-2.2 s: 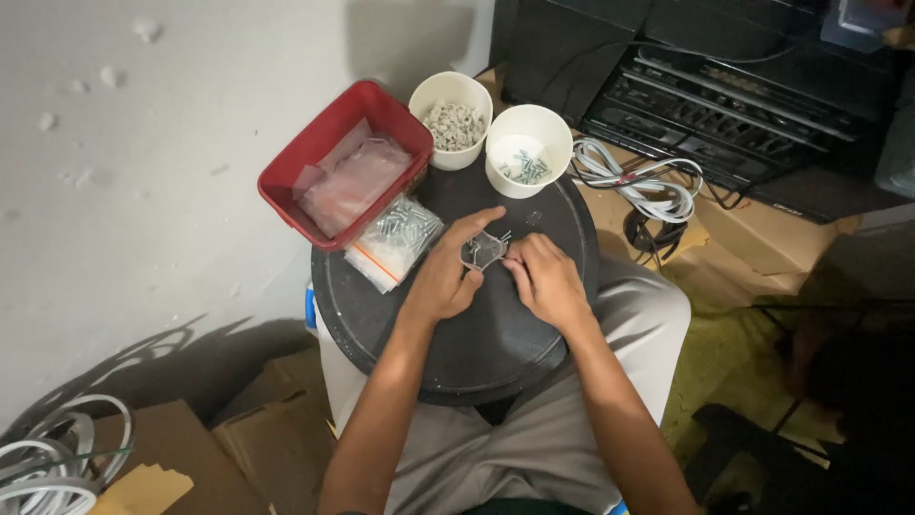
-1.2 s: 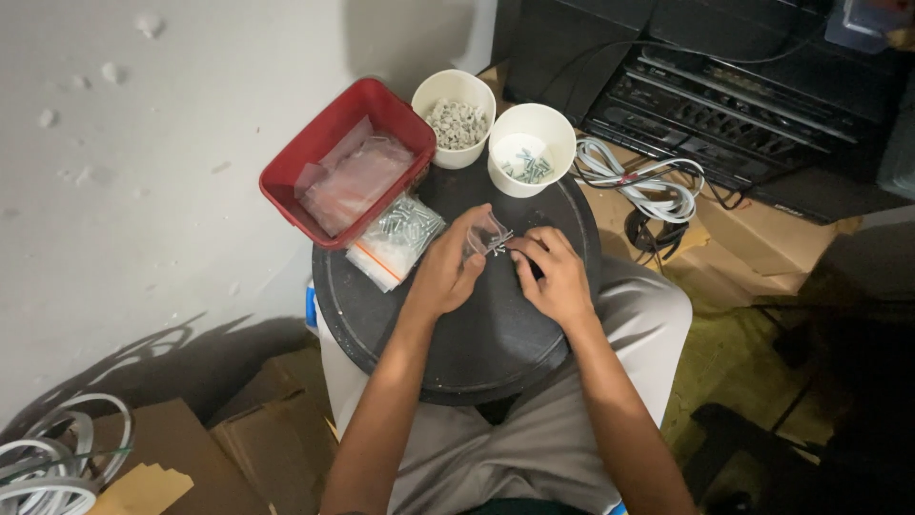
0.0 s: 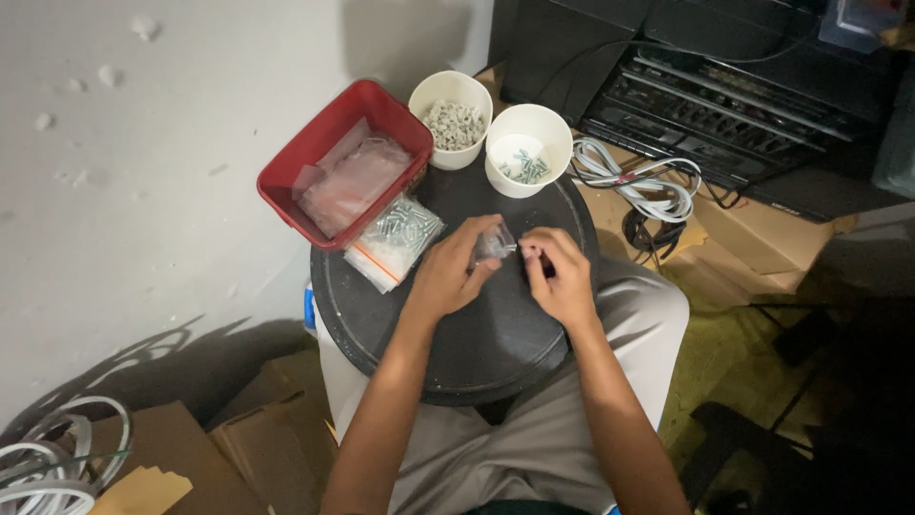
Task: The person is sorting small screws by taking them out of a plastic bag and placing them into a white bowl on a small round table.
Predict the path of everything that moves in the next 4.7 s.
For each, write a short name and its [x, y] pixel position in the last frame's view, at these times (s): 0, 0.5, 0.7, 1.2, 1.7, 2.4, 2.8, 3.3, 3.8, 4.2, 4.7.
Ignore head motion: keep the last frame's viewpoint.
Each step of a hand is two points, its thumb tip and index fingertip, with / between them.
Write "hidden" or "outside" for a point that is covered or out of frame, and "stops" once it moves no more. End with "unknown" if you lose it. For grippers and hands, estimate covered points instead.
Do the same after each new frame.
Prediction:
small clear zip bag: [495, 242] [474, 238] [476, 236] [483, 236] stops
left hand: [503, 260]/[500, 218] [462, 250]/[478, 209] [467, 249]/[479, 209] [474, 247]/[486, 209] [481, 249]/[486, 211] [491, 250]/[490, 214] [503, 256]/[492, 215] [500, 254]/[492, 213] [487, 248]/[489, 211] [489, 248]/[490, 211] [502, 256]/[491, 215]
right hand: [529, 245]/[519, 243] [511, 252]/[509, 251] [512, 251]/[509, 251] [509, 253]/[508, 255] [509, 253]/[512, 256] [514, 249]/[510, 245] [512, 251]/[513, 252] [528, 243]/[519, 234] [512, 248]/[512, 243] stops

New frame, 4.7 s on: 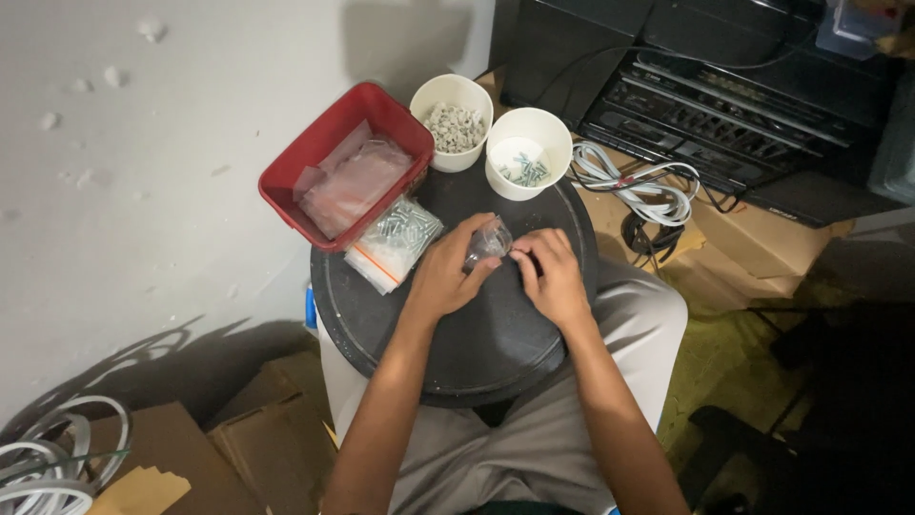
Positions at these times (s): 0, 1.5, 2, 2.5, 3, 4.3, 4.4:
left hand: [502, 257]/[492, 216] [486, 243]/[484, 210] [501, 256]/[490, 217] [485, 243]/[485, 212] [509, 264]/[495, 219] [500, 255]/[492, 216] [492, 248]/[487, 213]

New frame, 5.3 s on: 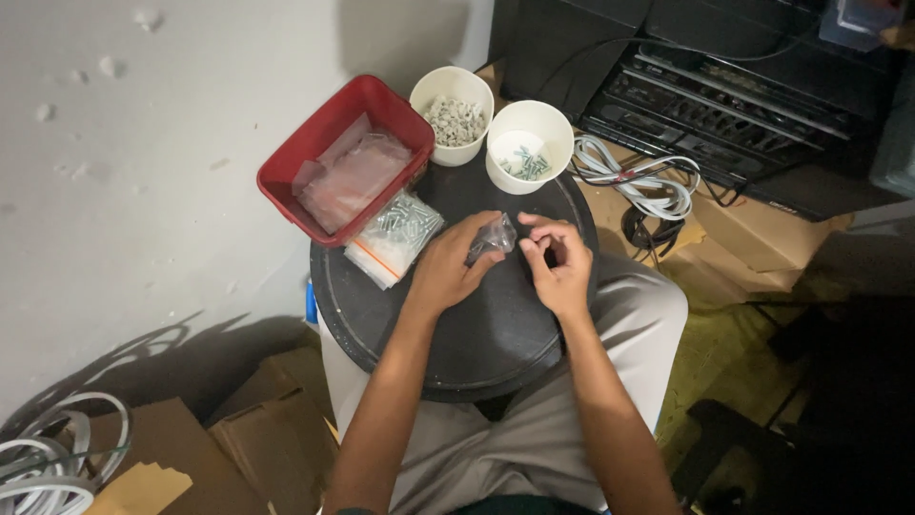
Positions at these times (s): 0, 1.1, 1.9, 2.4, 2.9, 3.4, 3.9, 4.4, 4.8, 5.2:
small clear zip bag: [493, 237] [506, 251] [502, 255] [503, 260] [503, 265] stops
small bunch of silver screws: hidden [504, 267] [500, 281] stops
left hand: [507, 253]/[497, 215] [498, 247]/[507, 226] [490, 233]/[492, 241] [495, 241]/[495, 247] [502, 246]/[502, 245] [503, 243]/[502, 246] [503, 246]/[503, 248] [500, 247]/[505, 252] [507, 249]/[507, 257] [506, 249]/[507, 248]
right hand: [523, 236]/[534, 236] [525, 239]/[523, 238] [531, 236]/[525, 237] [519, 242]/[518, 239] [510, 246]/[512, 242] stops

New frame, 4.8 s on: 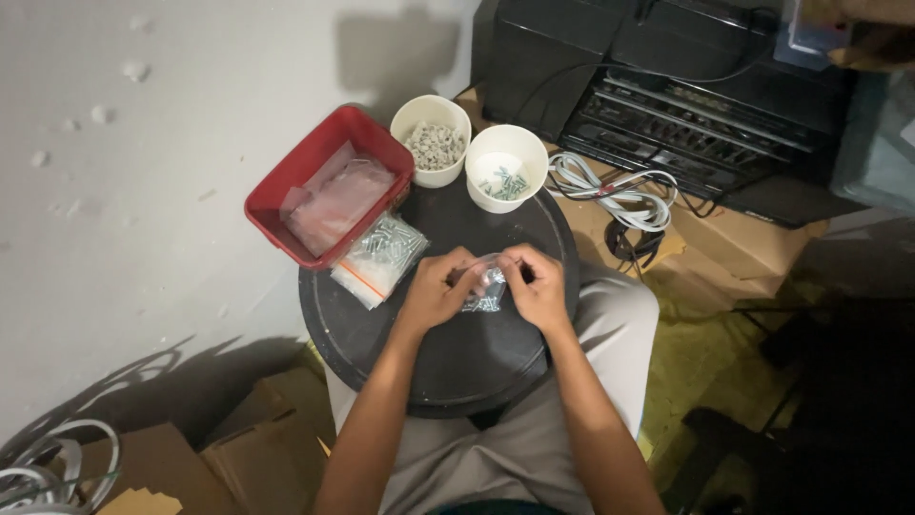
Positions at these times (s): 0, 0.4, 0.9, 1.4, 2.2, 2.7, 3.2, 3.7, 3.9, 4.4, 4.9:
small clear zip bag: [485, 285] [482, 287] [472, 283] [399, 293] [352, 269] [348, 269] [389, 245] [376, 257] stops
small bunch of silver screws: [483, 303] [484, 301] [490, 280] [438, 274] [383, 251] [376, 252] hidden hidden hidden hidden hidden
left hand: [487, 267]/[487, 274] [486, 267]/[487, 266] [463, 269]/[470, 267] [392, 301]/[375, 276] [361, 290]/[350, 276] [369, 283]/[363, 269] [424, 279]/[402, 232] [479, 281]/[478, 235] [473, 262]/[462, 211] [467, 260]/[446, 215] [467, 261]/[453, 217]
right hand: [501, 256]/[498, 262] [494, 258]/[492, 266] [475, 293]/[477, 277] [433, 290]/[434, 254] [384, 234]/[391, 223] [388, 223]/[376, 226] [489, 251]/[483, 247] [503, 243]/[500, 239] [509, 242]/[508, 238] [491, 216]/[500, 209] [462, 214]/[484, 174]

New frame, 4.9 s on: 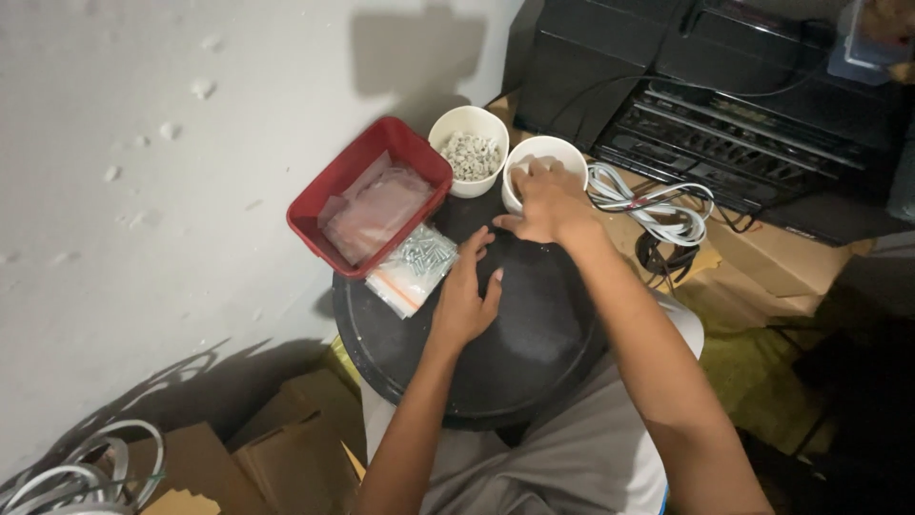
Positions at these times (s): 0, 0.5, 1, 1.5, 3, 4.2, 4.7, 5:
handful of silver screws: hidden hidden hidden hidden hidden [550, 201] [544, 224] [540, 237]
left hand: [498, 270]/[485, 225] [499, 272]/[487, 229] [499, 272]/[492, 234] [501, 272]/[497, 239] [497, 271]/[501, 247] [495, 271]/[500, 252] [486, 265]/[488, 240] [488, 265]/[490, 240]
right hand: [492, 223]/[515, 182] [516, 218]/[515, 196] [516, 220]/[514, 197] [520, 221]/[515, 193] [488, 214]/[524, 223] [528, 159]/[536, 197] [511, 244]/[532, 262] [506, 249]/[527, 260]

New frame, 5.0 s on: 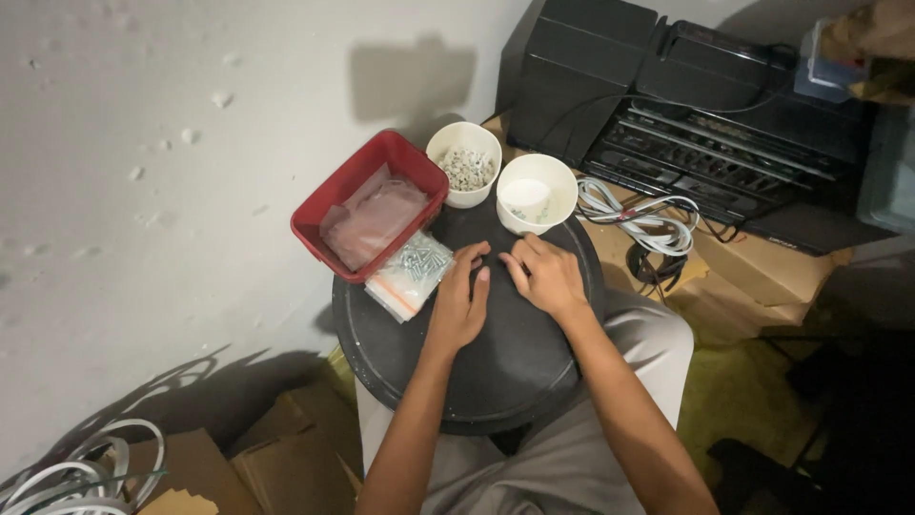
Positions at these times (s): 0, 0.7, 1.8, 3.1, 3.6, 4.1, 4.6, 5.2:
handful of silver screws: [534, 241] [527, 267] stops
single silver screw: hidden hidden [537, 297] [537, 297] [528, 298] [485, 303] [489, 303] hidden
right hand: [502, 254]/[522, 266] [505, 258]/[520, 259] [554, 247]/[542, 246] [563, 303]/[559, 292] [532, 302]/[528, 298] [488, 307]/[486, 299] [521, 289]/[522, 279] [494, 307]/[492, 298]

